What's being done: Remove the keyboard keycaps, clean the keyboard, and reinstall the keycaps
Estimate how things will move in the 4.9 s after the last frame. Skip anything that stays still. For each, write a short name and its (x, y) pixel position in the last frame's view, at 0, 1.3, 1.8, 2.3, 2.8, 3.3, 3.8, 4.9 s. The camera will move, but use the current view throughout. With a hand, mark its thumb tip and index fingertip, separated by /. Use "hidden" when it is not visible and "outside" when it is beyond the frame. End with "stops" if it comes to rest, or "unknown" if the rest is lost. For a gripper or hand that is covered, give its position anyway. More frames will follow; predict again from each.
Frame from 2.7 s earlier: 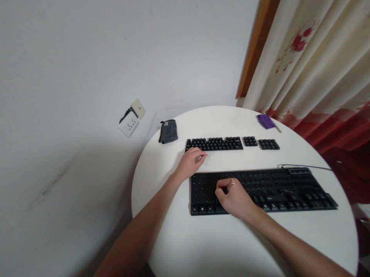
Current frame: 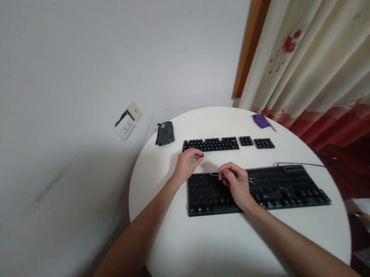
wire keycap puller with black handle: (231, 177) (231, 177) (231, 177) (231, 177) (243, 166) (225, 175) (225, 185) (234, 169)
right hand: (223, 169)/(219, 173) (222, 169)/(218, 175) (222, 169)/(218, 174) (222, 170)/(218, 175) (231, 159)/(232, 162) (220, 175)/(221, 183) (220, 190)/(221, 196) (228, 170)/(228, 180)

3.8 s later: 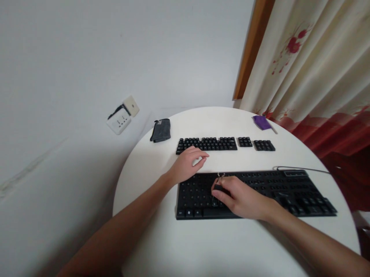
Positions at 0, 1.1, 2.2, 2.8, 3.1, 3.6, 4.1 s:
wire keycap puller with black handle: (219, 188) (229, 170) (234, 166) (235, 166) stops
black keycap: hidden (219, 180) (224, 176) (202, 148) (206, 148) (202, 155) (200, 153)
left hand: (206, 159)/(209, 158) (218, 178)/(220, 174) (221, 179)/(225, 178) (202, 147)/(201, 145) (208, 149)/(208, 146) (203, 157)/(202, 156) (202, 156)/(203, 142)
right hand: (212, 192)/(213, 199) (222, 170)/(222, 182) (226, 165)/(220, 169) (228, 163)/(222, 169) stops

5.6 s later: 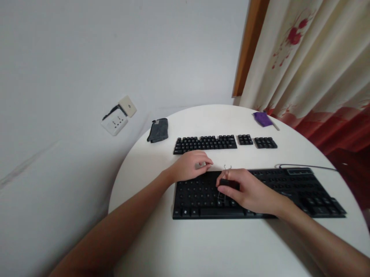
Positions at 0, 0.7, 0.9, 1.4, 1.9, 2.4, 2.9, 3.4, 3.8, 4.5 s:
wire keycap puller with black handle: (225, 184) (221, 185) (222, 180) (234, 167) stops
black keycap: hidden hidden hidden (220, 173) (221, 171) (221, 172) (221, 174) (221, 174) (221, 176) (202, 153)
left hand: (210, 166)/(213, 166) (211, 170)/(215, 172) (211, 170)/(214, 171) (221, 179)/(223, 171) (220, 174)/(222, 171) (219, 174)/(223, 173) (219, 174)/(222, 173) (219, 175)/(223, 174) (220, 177)/(224, 175) (205, 156)/(203, 152)
right hand: (219, 188)/(218, 189) (215, 189)/(222, 198) (216, 183)/(220, 193) (225, 166)/(220, 170) (225, 163)/(219, 167) (224, 163)/(218, 167) (225, 164)/(220, 169) (224, 165)/(222, 172) (224, 165)/(223, 174) (223, 166)/(222, 176)

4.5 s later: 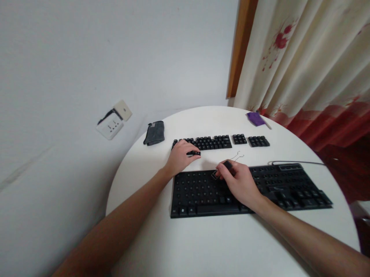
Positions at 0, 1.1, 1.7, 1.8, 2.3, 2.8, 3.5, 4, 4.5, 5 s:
wire keycap puller with black handle: (227, 165) (227, 166) (227, 166) (228, 166) (226, 177) (224, 187) (229, 166) (230, 162) stops
left hand: (201, 157)/(199, 152) (199, 154)/(198, 142) (198, 154)/(197, 142) (198, 154)/(198, 143) (211, 175)/(214, 176) (211, 178)/(215, 180) (214, 174)/(217, 174) (216, 176)/(218, 167) (217, 174)/(221, 172) (217, 174)/(221, 174)
right hand: (218, 165)/(218, 175) (218, 166)/(217, 174) (218, 166)/(217, 175) (219, 166)/(217, 174) (222, 179)/(220, 185) (222, 194)/(222, 202) (220, 166)/(224, 177) (222, 161)/(219, 166) (221, 161)/(219, 170) (221, 160)/(220, 170)

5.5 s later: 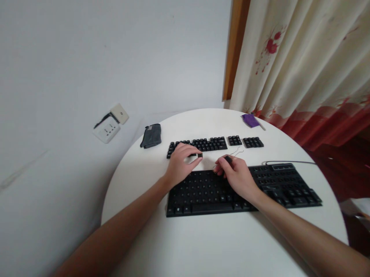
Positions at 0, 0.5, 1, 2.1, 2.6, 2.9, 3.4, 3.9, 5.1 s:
wire keycap puller with black handle: (227, 160) (230, 157) (231, 158) (234, 154) (230, 176) (229, 186) (221, 177) (232, 159) (229, 160)
left hand: (202, 158)/(202, 155) (204, 153)/(203, 151) (201, 156)/(200, 155) (199, 153)/(200, 144) (215, 179)/(215, 181) (215, 179)/(217, 181) (213, 179)/(215, 181) (220, 175)/(219, 167) (216, 170)/(219, 169)
right hand: (219, 157)/(215, 166) (222, 154)/(218, 162) (222, 154)/(218, 163) (225, 153)/(222, 160) (224, 180)/(223, 185) (224, 195)/(221, 199) (215, 181)/(222, 194) (222, 157)/(225, 171) (220, 157)/(218, 168)

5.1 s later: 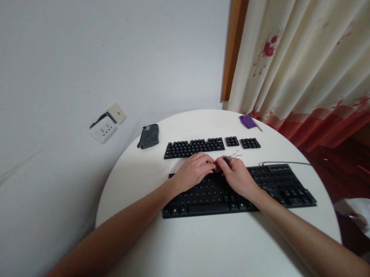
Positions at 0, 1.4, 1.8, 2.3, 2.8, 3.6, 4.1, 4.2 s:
wire keycap puller with black handle: (226, 161) (232, 156) (232, 156) (233, 156) (233, 156) (237, 152) (232, 179) (232, 182)
black keycap: (215, 169) (201, 154) stops
left hand: (213, 170)/(217, 170) (202, 157)/(201, 156) (200, 156)/(202, 146) (200, 156)/(201, 144) (200, 156)/(200, 144) (198, 156)/(200, 144) stops
right hand: (217, 158)/(216, 168) (223, 151)/(218, 161) (223, 152)/(218, 160) (223, 152)/(218, 160) (223, 152)/(219, 161) (227, 148)/(222, 157) (226, 185)/(222, 191) (226, 189)/(222, 194)

